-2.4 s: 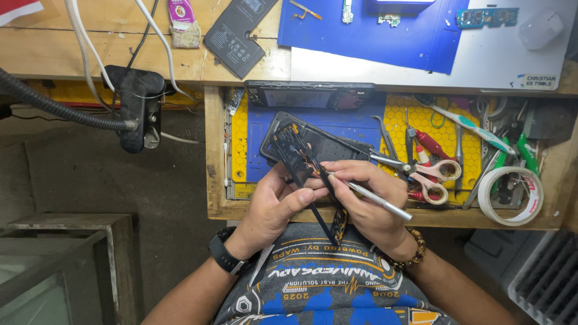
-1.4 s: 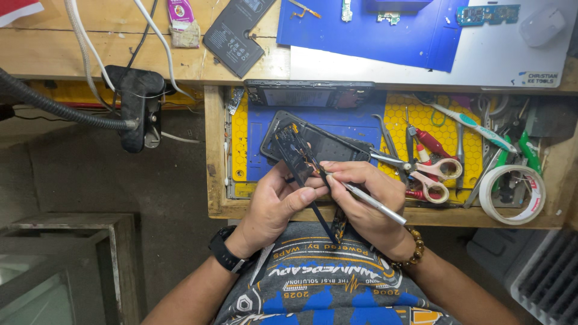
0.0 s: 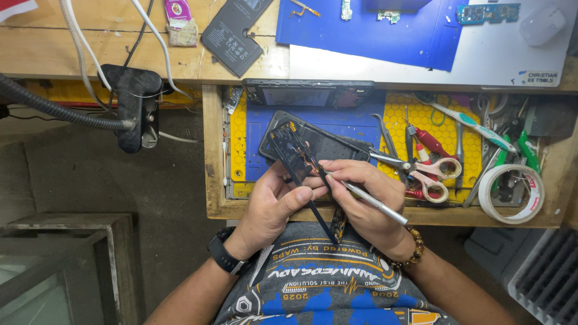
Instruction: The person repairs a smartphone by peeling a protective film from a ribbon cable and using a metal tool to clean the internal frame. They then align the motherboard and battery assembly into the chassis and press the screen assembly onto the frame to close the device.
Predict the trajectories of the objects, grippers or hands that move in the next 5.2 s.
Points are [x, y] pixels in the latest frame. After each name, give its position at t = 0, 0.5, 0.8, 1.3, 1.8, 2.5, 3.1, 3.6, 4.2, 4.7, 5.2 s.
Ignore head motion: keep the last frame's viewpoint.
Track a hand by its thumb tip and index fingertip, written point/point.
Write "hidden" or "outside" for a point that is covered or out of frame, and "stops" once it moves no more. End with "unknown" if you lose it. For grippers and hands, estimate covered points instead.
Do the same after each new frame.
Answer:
black phone mid-frame with ribbon cable: [309, 180] [308, 179] [308, 179] [309, 180] [309, 181] [308, 180] [307, 180] [308, 174] [317, 185] [316, 185] [280, 165]
silver metal precision knife: [366, 198] [368, 195] [368, 195] [366, 196] [365, 198] [366, 198] [364, 197] [356, 190] [414, 185] [394, 164] [394, 164]
white and teal toothbrush: [471, 124] [471, 124] [471, 124] [471, 124] [471, 124] [471, 124] [471, 124] [471, 124] [471, 124] [471, 124] [458, 123]
left hand: [307, 188]/[312, 158] [305, 189]/[312, 156] [305, 189]/[312, 156] [308, 189]/[313, 159] [309, 190]/[313, 161] [304, 188]/[311, 161] [302, 187]/[309, 159] [303, 182]/[311, 159] [312, 191]/[323, 151] [313, 195]/[319, 149] [277, 190]/[285, 130]
right hand: [332, 180]/[335, 174] [334, 179]/[335, 173] [333, 180]/[335, 173] [332, 180]/[337, 173] [331, 181]/[336, 174] [331, 181]/[334, 175] [331, 180]/[334, 176] [343, 178]/[348, 168] [437, 167]/[437, 149] [437, 165]/[432, 143] [490, 153]/[494, 144]

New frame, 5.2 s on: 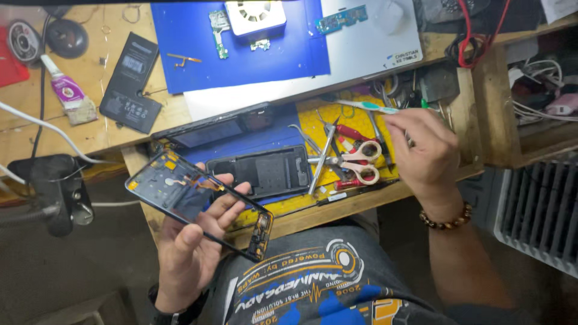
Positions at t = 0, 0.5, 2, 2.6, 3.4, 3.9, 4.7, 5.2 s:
black phone mid-frame with ribbon cable: [201, 204] [264, 228] [255, 230] [243, 226] [241, 222] [248, 219] [259, 212] [241, 203]
white and teal toothbrush: [368, 106] [372, 114] [329, 184] [326, 167] [320, 166] [382, 119] [390, 121] [390, 121]
left hand: [195, 230]/[204, 170] [259, 251]/[261, 180] [233, 240]/[262, 181] [212, 235]/[256, 181] [212, 228]/[255, 187] [225, 228]/[254, 182] [232, 213]/[274, 195] [214, 194]/[252, 184]
right hand: [389, 125]/[387, 117] [394, 119]/[394, 106] [359, 185]/[331, 176] [344, 171]/[329, 159] [342, 169]/[326, 158] [398, 123]/[400, 122] [296, 147]/[286, 130] [289, 161]/[280, 153]

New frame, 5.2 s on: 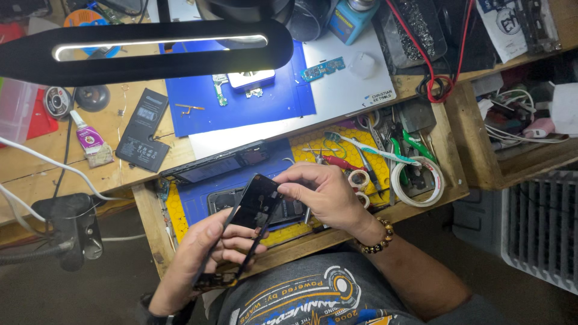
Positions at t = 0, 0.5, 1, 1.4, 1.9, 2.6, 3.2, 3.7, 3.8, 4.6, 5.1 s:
black phone mid-frame with ribbon cable: [239, 230] [248, 219] [276, 195] [276, 195] [278, 192] [264, 213] [250, 214] stops
phone screen assembly with motherboard and battery: [215, 164] [215, 164] [218, 162] [219, 162] [218, 167] [175, 221] [170, 230] [172, 228] [170, 227] [155, 234] [165, 225]
left hand: [214, 222]/[250, 212] [190, 211]/[223, 213] [204, 183]/[193, 158] [206, 178]/[194, 162] [206, 184]/[196, 176] [163, 232]/[168, 222] [182, 249]/[178, 205] [192, 243]/[187, 203] [191, 242]/[186, 203] [171, 244]/[173, 206] [172, 241]/[176, 206]
right hand: [282, 189]/[274, 182] [296, 185]/[288, 178] [324, 170]/[320, 161] [324, 173]/[320, 164] [325, 168]/[322, 160] [300, 176]/[295, 169] [278, 173]/[275, 169] [268, 172]/[264, 165] [266, 172]/[263, 166] [264, 166]/[259, 162] [259, 168]/[255, 163]

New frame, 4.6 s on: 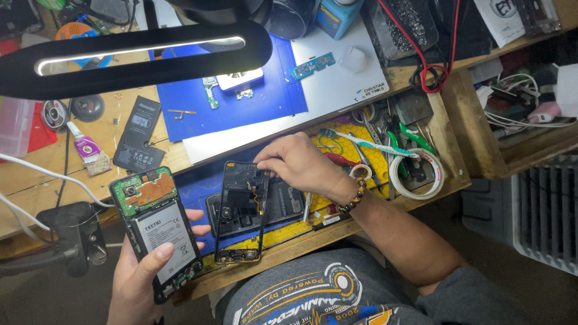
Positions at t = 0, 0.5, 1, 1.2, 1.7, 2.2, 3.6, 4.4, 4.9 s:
black phone mid-frame with ribbon cable: [242, 212] [247, 214] [239, 229] [237, 231] [233, 232] [242, 231] [260, 229] [259, 232] [256, 234]
phone screen assembly with motherboard and battery: [157, 233] [162, 226] [174, 233] [171, 237] [168, 246] [187, 259] [194, 264] [205, 262] [195, 261]
left hand: [169, 241]/[172, 206] [169, 238]/[174, 205] [186, 241]/[184, 210] [186, 242]/[182, 213] [190, 253]/[178, 222] [207, 263]/[193, 235] [210, 273]/[201, 236] [226, 270]/[209, 240] [208, 264]/[201, 244]
right hand: [260, 164]/[255, 161] [255, 167]/[251, 161] [235, 181]/[228, 178] [232, 183]/[225, 179] [251, 215]/[251, 198] [257, 228]/[256, 205] [259, 213]/[251, 191] stops

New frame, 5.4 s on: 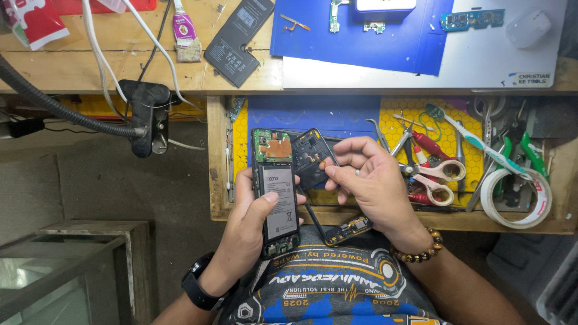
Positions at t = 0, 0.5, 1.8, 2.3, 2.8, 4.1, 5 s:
black phone mid-frame with ribbon cable: [329, 187] [329, 180] [324, 181] [316, 185] [316, 189] [309, 195] [319, 181]
phone screen assembly with motherboard and battery: [275, 192] [276, 186] [297, 199] [296, 202] [294, 204] [299, 211] [299, 211]
left hand: [271, 193]/[275, 173] [252, 176]/[275, 162] [298, 210]/[267, 147] [297, 212]/[268, 146] [294, 213]/[269, 147] [271, 195]/[271, 168] [270, 196]/[278, 181]
right hand: [332, 166]/[335, 150] [332, 166]/[331, 154] [330, 177]/[324, 163] [322, 185]/[315, 162] [320, 187]/[324, 142] [301, 198]/[300, 159] [324, 180]/[323, 151]

